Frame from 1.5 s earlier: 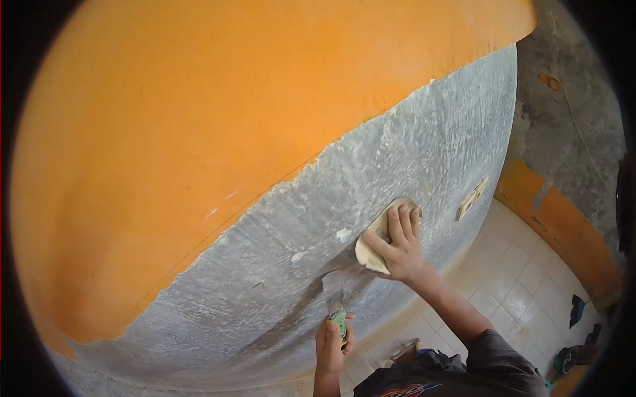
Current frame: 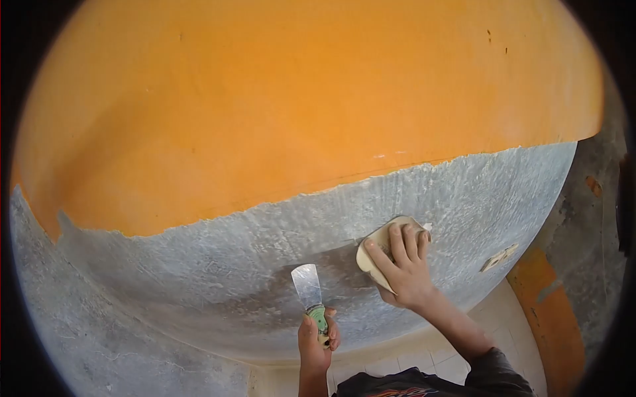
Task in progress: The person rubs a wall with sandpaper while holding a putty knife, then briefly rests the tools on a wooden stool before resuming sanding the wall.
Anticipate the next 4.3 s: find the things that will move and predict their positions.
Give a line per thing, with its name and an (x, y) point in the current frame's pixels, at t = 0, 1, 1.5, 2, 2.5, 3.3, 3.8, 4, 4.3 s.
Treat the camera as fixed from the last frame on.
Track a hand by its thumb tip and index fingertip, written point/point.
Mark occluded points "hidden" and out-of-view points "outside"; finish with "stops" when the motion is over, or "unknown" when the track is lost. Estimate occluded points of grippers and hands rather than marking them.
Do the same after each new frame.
green-handled putty knife: (314, 305) (246, 314) (248, 318) (264, 314) (274, 314) (268, 317) (265, 318) (280, 319) (290, 319)
folded beige sandpaper: (390, 250) (285, 267) (327, 288) (359, 276) (312, 286) (278, 292) (350, 287) (387, 279) (383, 273)
left hand: (302, 318)/(332, 313) (234, 322)/(262, 323) (236, 327)/(265, 328) (250, 322)/(278, 325) (260, 321)/(283, 331) unknown
right hand: (383, 261)/(383, 228) (275, 290)/(264, 263) (308, 294)/(316, 273) (335, 286)/(352, 263) (312, 303)/(304, 280) (287, 296)/(266, 270) (321, 303)/(326, 280) (351, 289)/(365, 272) (346, 288)/(355, 269)

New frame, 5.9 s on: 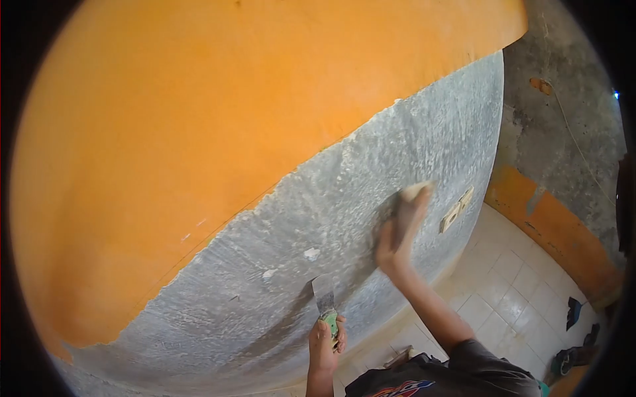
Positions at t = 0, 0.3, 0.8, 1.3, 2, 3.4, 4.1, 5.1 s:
green-handled putty knife: (327, 311) (324, 312) (318, 314) (306, 323) (260, 349) (224, 371) stops
folded beige sandpaper: (410, 206) (408, 191) (393, 167) (327, 225) (289, 229) (190, 335) (242, 342) (235, 337)
right hand: (384, 224)/(406, 197) (380, 220)/(382, 192) (347, 208)/(344, 167) (326, 252)/(296, 234) (272, 262)/(251, 234) (205, 354)/(174, 332) (242, 356)/(233, 336) (233, 349)/(219, 329)

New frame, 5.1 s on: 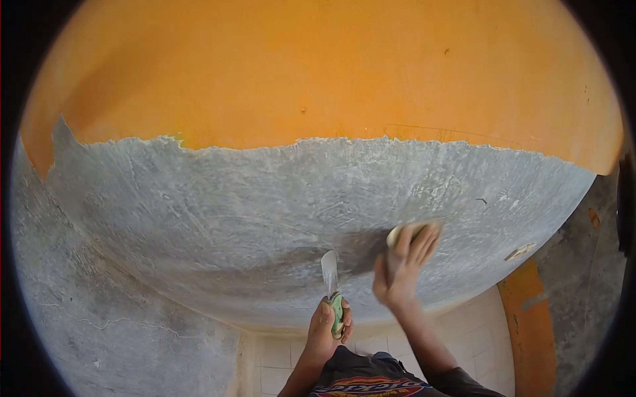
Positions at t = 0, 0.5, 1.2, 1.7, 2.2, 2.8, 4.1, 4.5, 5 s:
green-handled putty knife: (333, 293) (335, 291) (336, 292) (337, 294) (350, 298) (377, 294) (457, 280) (463, 284) (469, 280)
folded beige sandpaper: (409, 244) (408, 243) (386, 263) (418, 241) (441, 247) (441, 271) (483, 265) (477, 273) (483, 269)
left hand: (321, 307)/(346, 306) (325, 304)/(350, 306) (327, 305)/(352, 309) (326, 306)/(351, 310) (341, 306)/(360, 312) (369, 302)/(382, 309) (455, 286)/(458, 294) (462, 289)/(464, 296) (468, 283)/(469, 291)
right hand: (375, 261)/(399, 228) (369, 261)/(392, 231) (362, 278)/(380, 250) (382, 254)/(410, 228) (405, 254)/(441, 236) (417, 272)/(449, 260) (469, 264)/(490, 255) (467, 271)/(485, 266) (479, 264)/(493, 258)

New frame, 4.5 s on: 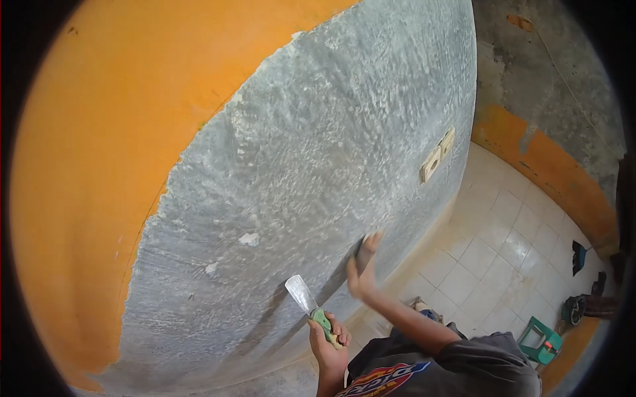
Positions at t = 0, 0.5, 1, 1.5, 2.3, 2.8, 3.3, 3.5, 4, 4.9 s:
green-handled putty knife: (315, 311) (318, 304) (314, 301) (307, 306) (280, 332) (257, 347) (239, 358) (237, 360) (233, 363) (231, 365)
folded beige sandpaper: (367, 251) (372, 243) (363, 216) (341, 232) (279, 269) (286, 287) (279, 315) (209, 313) (185, 315) (180, 312)
left hand: (310, 322)/(330, 318) (310, 317)/(333, 311) (307, 315)/(332, 306) (301, 320)/(324, 306) (276, 345)/(296, 328) unknown
right hand: (352, 258)/(374, 235) (361, 241)/(380, 217) (350, 226)/(354, 195) (325, 255)/(321, 227) (271, 293)/(255, 275) (277, 300)/(267, 280) (273, 327)/(265, 306) (219, 330)/(199, 314) (195, 328)/(173, 315) (195, 329)/(168, 320)

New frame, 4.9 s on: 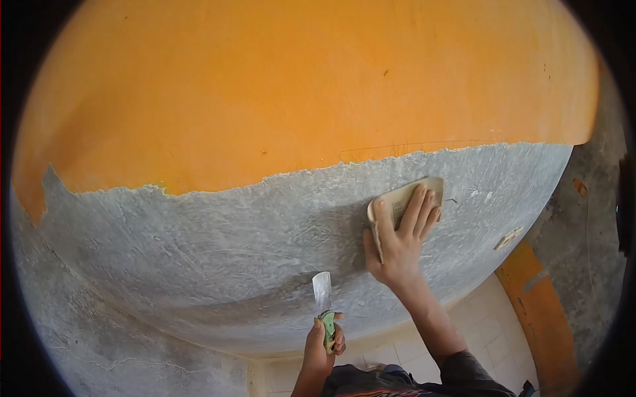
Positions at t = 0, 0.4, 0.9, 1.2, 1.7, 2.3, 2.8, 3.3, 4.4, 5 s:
green-handled putty knife: (325, 312) (327, 311) (332, 308) (331, 306) (332, 306) (333, 306) (336, 306) (339, 307) (355, 302) (407, 283)
folded beige sandpaper: (403, 209) (404, 205) (412, 212) (383, 261) (381, 257) (397, 210) (406, 206) (401, 228) (403, 278) (480, 210)
left hand: (313, 320)/(340, 317) (315, 319)/(343, 316) (319, 316)/(346, 314) (319, 316)/(345, 313) (320, 314)/(345, 311) (321, 314)/(346, 312) (325, 315)/(348, 314) (327, 315)/(350, 314) (345, 310)/(365, 309) (400, 290)/(413, 292)
right hand: (366, 241)/(367, 209) (368, 238)/(373, 203) (374, 235)/(404, 199) (361, 278)/(387, 246) (362, 276)/(382, 240) (363, 245)/(395, 202) (376, 242)/(406, 199) (369, 250)/(397, 213) (377, 285)/(399, 263) (454, 224)/(479, 200)

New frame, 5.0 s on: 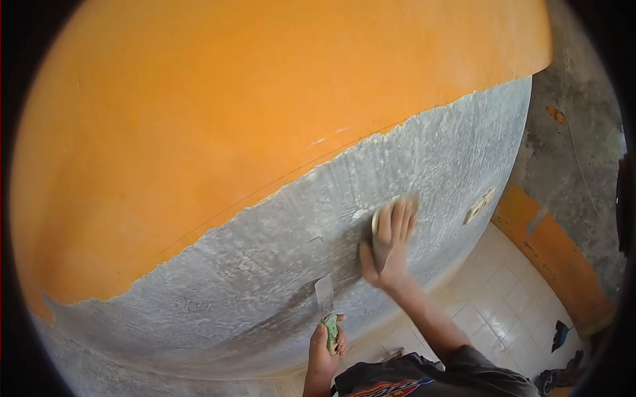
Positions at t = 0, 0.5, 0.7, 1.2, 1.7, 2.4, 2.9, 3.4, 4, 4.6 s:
green-handled putty knife: (328, 314) (349, 304) (351, 305) (359, 302) (367, 290) (395, 258) (385, 270) (374, 281) (374, 287) (373, 288)
folded beige sandpaper: (392, 219) (406, 195) (397, 245) (398, 237) (415, 206) (448, 195) (415, 234) (396, 242) (414, 190) (401, 231)
left hand: (316, 324)/(342, 319) (341, 314)/(362, 309) (344, 316)/(364, 309) (353, 313)/(371, 305) (360, 301)/(378, 295) (389, 273)/(411, 272) unknown
right hand: (361, 245)/(384, 209) (374, 228)/(393, 188) (374, 262)/(387, 231) (382, 258)/(394, 224) (396, 229)/(406, 192) (426, 212)/(445, 181) (391, 253)/(406, 221) (378, 261)/(385, 227) (395, 221)/(404, 179) (389, 255)/(393, 218)

